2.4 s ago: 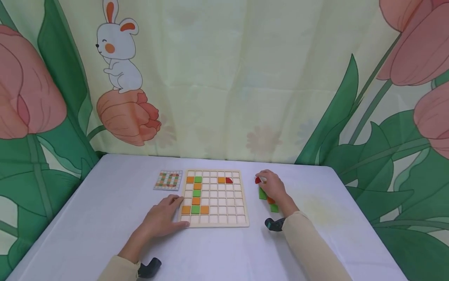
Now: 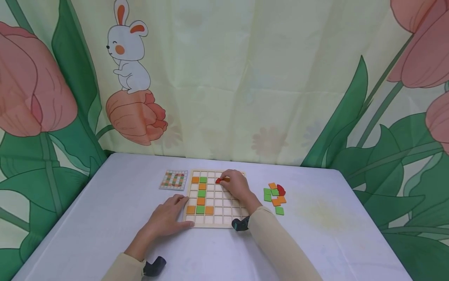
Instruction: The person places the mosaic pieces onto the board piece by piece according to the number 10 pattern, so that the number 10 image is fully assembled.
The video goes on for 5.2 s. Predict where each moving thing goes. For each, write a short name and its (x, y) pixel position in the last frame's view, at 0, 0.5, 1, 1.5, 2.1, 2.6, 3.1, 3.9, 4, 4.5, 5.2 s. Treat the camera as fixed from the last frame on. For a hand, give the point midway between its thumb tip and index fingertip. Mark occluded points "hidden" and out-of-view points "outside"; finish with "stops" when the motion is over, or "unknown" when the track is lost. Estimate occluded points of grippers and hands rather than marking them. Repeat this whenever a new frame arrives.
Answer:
green square tile: (267, 192) (267, 192) (267, 192) (268, 192) (268, 191) (268, 191) (266, 189) (243, 190) (241, 189) (235, 188) (235, 188)
right hand: (221, 181) (224, 182) (232, 183) (250, 186) (270, 192) (271, 192) (267, 191) (244, 190) (242, 191) (236, 190) (240, 190)

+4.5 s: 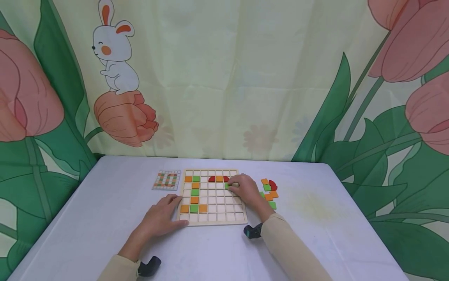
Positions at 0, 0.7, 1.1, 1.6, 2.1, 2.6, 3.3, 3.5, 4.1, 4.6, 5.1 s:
green square tile: (262, 194) hidden hidden (260, 194) (256, 195) (246, 191) (228, 186) (222, 185) (211, 186) stops
right hand: (229, 187) (233, 187) (247, 190) (261, 196) (259, 196) (248, 193) (231, 186) (224, 186) (215, 187) stops

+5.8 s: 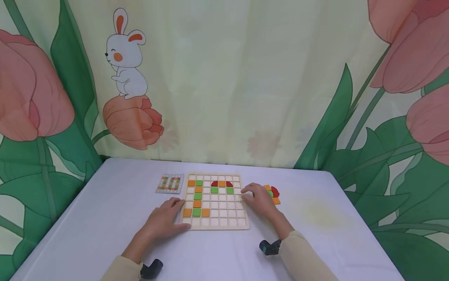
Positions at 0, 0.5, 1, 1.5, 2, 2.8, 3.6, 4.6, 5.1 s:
orange square tile: hidden hidden (270, 203) (267, 202) (252, 196) (231, 197) stops
right hand: (244, 195) (266, 200) (273, 205) (268, 204) (253, 198) (232, 199) (239, 199) (277, 202) (278, 202)

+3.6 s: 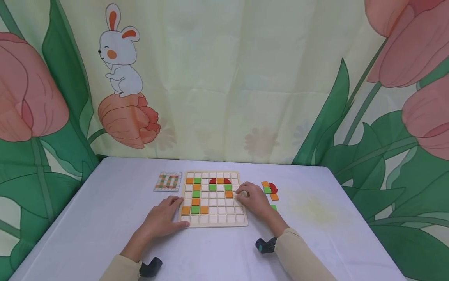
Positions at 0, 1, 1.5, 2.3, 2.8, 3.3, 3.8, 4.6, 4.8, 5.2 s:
orange square tile: (274, 197) (275, 196) (274, 197) (274, 199) (269, 198) (256, 196) (243, 195) (222, 195) (217, 195) (214, 194)
right hand: (237, 196) (275, 198) (276, 198) (275, 200) (271, 199) (256, 197) (243, 196) (224, 196) (219, 196) (215, 196)

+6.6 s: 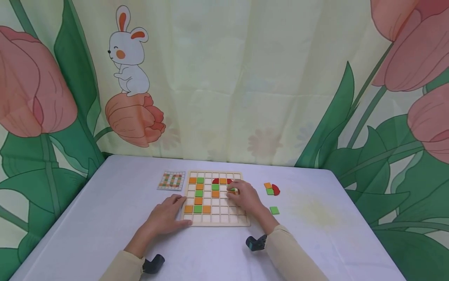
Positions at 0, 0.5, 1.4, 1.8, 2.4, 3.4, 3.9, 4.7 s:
green square tile: (274, 210) hidden hidden (275, 209) (268, 206) (240, 201) (234, 202) (232, 201)
right hand: (228, 193) (241, 195) (270, 206) (276, 211) (269, 208) (242, 203) (235, 204) (237, 201)

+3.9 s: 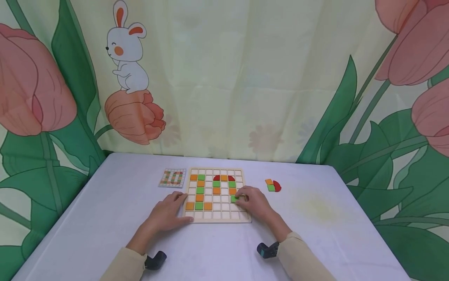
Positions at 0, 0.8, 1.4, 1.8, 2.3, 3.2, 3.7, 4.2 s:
green square tile: (271, 188) (271, 188) (271, 188) (271, 188) (267, 191) (250, 194) (232, 197) (219, 199)
right hand: (236, 201) (238, 198) (259, 193) (270, 190) (270, 192) (251, 195) (234, 199) (221, 201)

